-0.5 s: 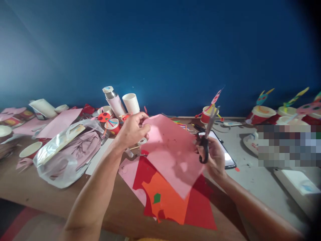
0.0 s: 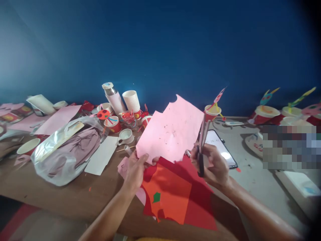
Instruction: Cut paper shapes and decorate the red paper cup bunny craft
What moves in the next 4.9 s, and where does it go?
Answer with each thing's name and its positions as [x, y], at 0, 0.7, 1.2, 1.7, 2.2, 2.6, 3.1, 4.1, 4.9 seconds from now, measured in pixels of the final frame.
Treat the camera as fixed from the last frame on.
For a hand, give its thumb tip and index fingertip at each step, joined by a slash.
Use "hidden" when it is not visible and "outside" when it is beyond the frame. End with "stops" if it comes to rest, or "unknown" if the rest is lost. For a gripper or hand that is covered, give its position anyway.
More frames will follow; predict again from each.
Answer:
black-handled scissors: [201, 150] [177, 160] [175, 168] [177, 179] [164, 172] [164, 172] [164, 173] stops
large pink paper sheet: [172, 133] [167, 140] stops
left hand: [150, 154]/[149, 148] [155, 161]/[153, 161] [156, 165]/[154, 164] [152, 160]/[152, 165] [155, 161]/[156, 165] [156, 163]/[157, 166] [156, 163]/[157, 166] [156, 163]/[157, 166] [157, 162]/[158, 169]
right hand: [192, 160]/[195, 146] [177, 172]/[175, 162] [180, 177]/[177, 181] [180, 185]/[182, 192] [166, 179]/[168, 183] [166, 180]/[165, 183] [166, 179]/[166, 183] [168, 180]/[167, 184] [167, 182]/[167, 184]

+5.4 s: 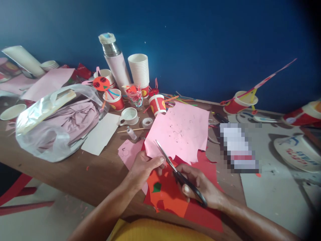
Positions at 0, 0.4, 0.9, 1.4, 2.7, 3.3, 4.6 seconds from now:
black-handled scissors: [176, 172] [177, 173] [177, 174] [178, 175] [194, 196] [203, 205] [189, 171]
large pink paper sheet: [179, 133] [179, 133] [179, 134] [179, 135] [190, 144] [192, 138] [177, 131]
left hand: [165, 158]/[164, 165] [165, 159]/[163, 166] [162, 158]/[160, 167] [161, 160]/[159, 169] [170, 163]/[171, 164] [174, 157]/[171, 162] [146, 130]/[150, 128]
right hand: [182, 189]/[175, 182] [185, 191]/[175, 182] [186, 195]/[178, 184] [187, 197]/[178, 184] [203, 236]/[192, 214] outside/[198, 225] [208, 200]/[186, 182]

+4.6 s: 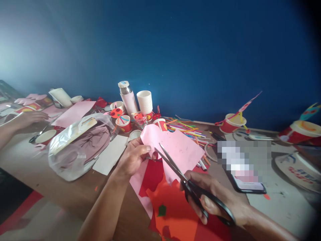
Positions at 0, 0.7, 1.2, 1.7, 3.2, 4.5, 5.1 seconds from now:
black-handled scissors: [186, 183] [185, 182] [186, 184] [186, 183] [189, 183] [193, 180] [194, 175]
large pink paper sheet: [175, 149] [181, 150] [184, 153] [184, 153] [186, 154] [193, 147] [192, 145]
left hand: [151, 148]/[154, 147] [162, 158]/[162, 162] [166, 167]/[168, 169] [167, 168]/[168, 171] [166, 171]/[167, 172] [175, 158]/[172, 155] [176, 155]/[171, 157]
right hand: [199, 203]/[186, 195] [197, 208]/[182, 193] [203, 210]/[182, 196] [195, 210]/[185, 196] [199, 208]/[191, 196] [204, 214]/[190, 192] [201, 207]/[191, 187]

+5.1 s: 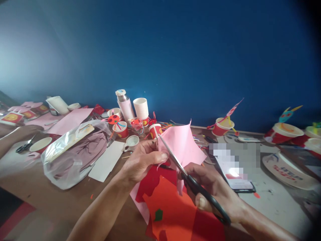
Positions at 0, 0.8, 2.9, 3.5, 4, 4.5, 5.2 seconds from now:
black-handled scissors: [185, 175] [188, 174] [174, 164] [172, 178] [176, 169] [173, 173] [175, 169]
large pink paper sheet: [182, 147] [180, 149] [183, 196] stops
left hand: [168, 156]/[163, 158] [169, 156]/[166, 158] [159, 177]/[162, 169] [163, 141]/[164, 142] [162, 144]/[159, 145] [158, 143]/[156, 144] [165, 151]/[163, 154]
right hand: [190, 203]/[183, 187] [192, 198]/[187, 184] [174, 174]/[174, 173] [175, 189]/[170, 184] [179, 178]/[175, 179] [176, 181]/[173, 183] [179, 179]/[173, 178]

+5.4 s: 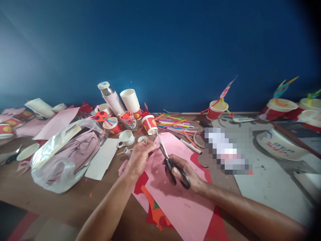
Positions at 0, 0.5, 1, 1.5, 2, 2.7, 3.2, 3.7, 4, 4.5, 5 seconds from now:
black-handled scissors: [168, 160] [169, 161] [168, 163] [168, 164] [167, 165] [168, 166] [167, 167] [168, 163] [168, 164] stops
small pink paper cutout: [156, 143] [157, 145] [156, 146] [155, 147] [154, 147] [153, 149] [152, 150] [152, 148] [152, 146] [152, 148] [152, 149]
left hand: [157, 144]/[156, 147] [158, 146]/[156, 150] [156, 148]/[155, 151] [156, 148]/[154, 152] [155, 149]/[154, 152] [153, 151]/[151, 153] [152, 152]/[150, 153] [157, 148]/[158, 146] [154, 149]/[156, 149] [153, 151]/[151, 154] [153, 151]/[151, 155]
right hand: [171, 170]/[166, 168] [172, 171]/[168, 169] [171, 175]/[168, 171] [170, 175]/[168, 171] [170, 177]/[168, 172] [170, 178]/[166, 172] [169, 180]/[165, 173] [169, 174]/[167, 168] [169, 176]/[166, 170] stops

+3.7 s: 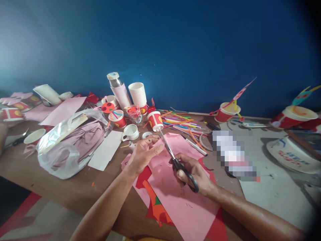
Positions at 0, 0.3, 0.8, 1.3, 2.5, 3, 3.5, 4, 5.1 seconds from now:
left hand: [165, 145]/[165, 143] [162, 145]/[163, 146] [160, 147]/[158, 150] [160, 147]/[158, 151] [160, 147]/[158, 151] [161, 142]/[162, 144] [160, 142]/[161, 144] [158, 144]/[158, 147] [158, 146]/[156, 150]
right hand: [177, 172]/[173, 166] [176, 174]/[172, 168] [177, 177]/[172, 169] [177, 177]/[173, 170] [175, 175]/[173, 168] [177, 174]/[174, 166] [177, 174]/[174, 167] [178, 178]/[173, 168] [178, 179]/[174, 171]

